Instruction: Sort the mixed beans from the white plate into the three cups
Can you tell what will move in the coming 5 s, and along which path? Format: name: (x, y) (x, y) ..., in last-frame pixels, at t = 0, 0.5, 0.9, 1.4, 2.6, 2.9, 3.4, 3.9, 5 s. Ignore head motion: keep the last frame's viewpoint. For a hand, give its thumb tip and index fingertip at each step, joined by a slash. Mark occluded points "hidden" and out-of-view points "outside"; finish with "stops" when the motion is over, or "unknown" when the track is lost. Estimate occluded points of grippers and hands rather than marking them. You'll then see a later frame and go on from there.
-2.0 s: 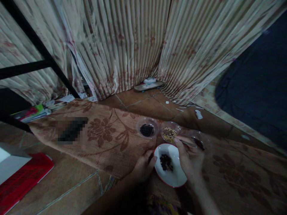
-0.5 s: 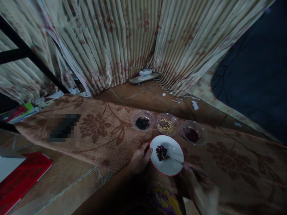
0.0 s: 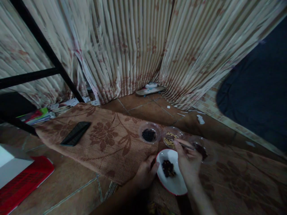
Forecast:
metal chopsticks: (183, 145) (196, 185) (193, 183) (192, 183) (195, 177) (190, 174) (189, 173) (199, 170) (191, 182)
right hand: (176, 141)/(174, 140) (199, 189)/(199, 187) (192, 186)/(190, 184) (193, 186)/(190, 184) (194, 179)/(194, 178) (190, 176)/(188, 175) (188, 177)/(186, 175) (196, 168)/(194, 166) (190, 184)/(189, 183)

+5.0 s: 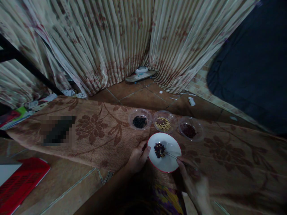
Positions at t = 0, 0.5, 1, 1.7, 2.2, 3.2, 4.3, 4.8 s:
metal chopsticks: (180, 160) (182, 159) (197, 136) (178, 152) (178, 154) (199, 152) (177, 153) (176, 154)
right hand: (179, 162)/(178, 161) (182, 162)/(181, 161) (191, 135)/(189, 132) (176, 155)/(174, 153) (175, 155)/(174, 153) (194, 150)/(192, 149) (175, 154)/(173, 153) (173, 155)/(171, 153)

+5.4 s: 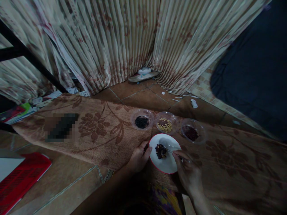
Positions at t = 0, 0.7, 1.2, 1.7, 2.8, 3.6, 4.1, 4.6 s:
metal chopsticks: (178, 155) (179, 155) (218, 143) (208, 154) (181, 159) (186, 158) (223, 147) (183, 159)
right hand: (175, 156)/(173, 154) (177, 155)/(175, 155) (212, 145)/(212, 144) (200, 152)/(200, 151) (180, 160)/(178, 159) (186, 160)/(184, 159) (218, 144)/(217, 144) (182, 162)/(180, 160)

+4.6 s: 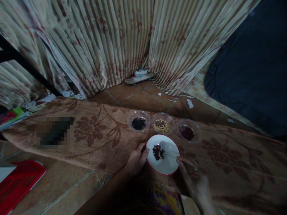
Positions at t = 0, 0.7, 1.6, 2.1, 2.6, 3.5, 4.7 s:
metal chopsticks: (180, 159) (178, 159) (220, 146) (178, 160) (177, 160) (209, 152) (178, 160)
right hand: (179, 163)/(177, 161) (177, 161)/(174, 160) (214, 143)/(213, 142) (176, 163)/(174, 161) (175, 162)/(172, 160) (201, 151)/(201, 150) (177, 162)/(175, 161)

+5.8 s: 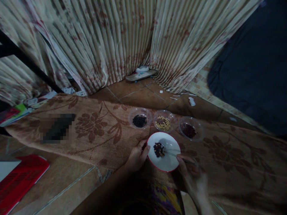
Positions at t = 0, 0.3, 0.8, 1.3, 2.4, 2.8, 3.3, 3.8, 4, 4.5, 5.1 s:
metal chopsticks: (180, 156) (215, 148) (200, 149) (178, 152) (217, 144) (215, 149) (179, 156) (178, 156) (178, 156) (188, 155) (205, 154)
right hand: (179, 159)/(178, 159) (208, 146)/(207, 146) (193, 148)/(193, 146) (177, 155)/(174, 153) (209, 142)/(208, 142) (207, 147)/(207, 145) (176, 158)/(175, 156) (176, 157)/(174, 156) (176, 158)/(174, 157) (189, 155)/(186, 154) (196, 152)/(195, 151)

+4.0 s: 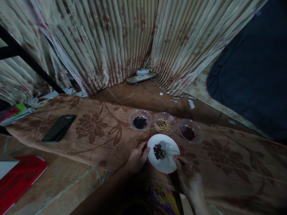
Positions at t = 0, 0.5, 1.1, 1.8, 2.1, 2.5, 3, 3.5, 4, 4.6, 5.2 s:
metal chopsticks: (178, 158) (188, 157) (204, 156) (178, 160) (177, 161) (184, 159) (219, 149) (181, 160) (178, 162) (179, 162) (218, 149)
right hand: (176, 160)/(174, 159) (188, 157)/(186, 156) (196, 155)/(195, 154) (176, 161)/(174, 160) (175, 162)/(173, 160) (183, 161)/(182, 159) (214, 147)/(214, 146) (180, 162)/(178, 160) (176, 164)/(175, 162) (176, 164)/(175, 162) (211, 146)/(211, 145)

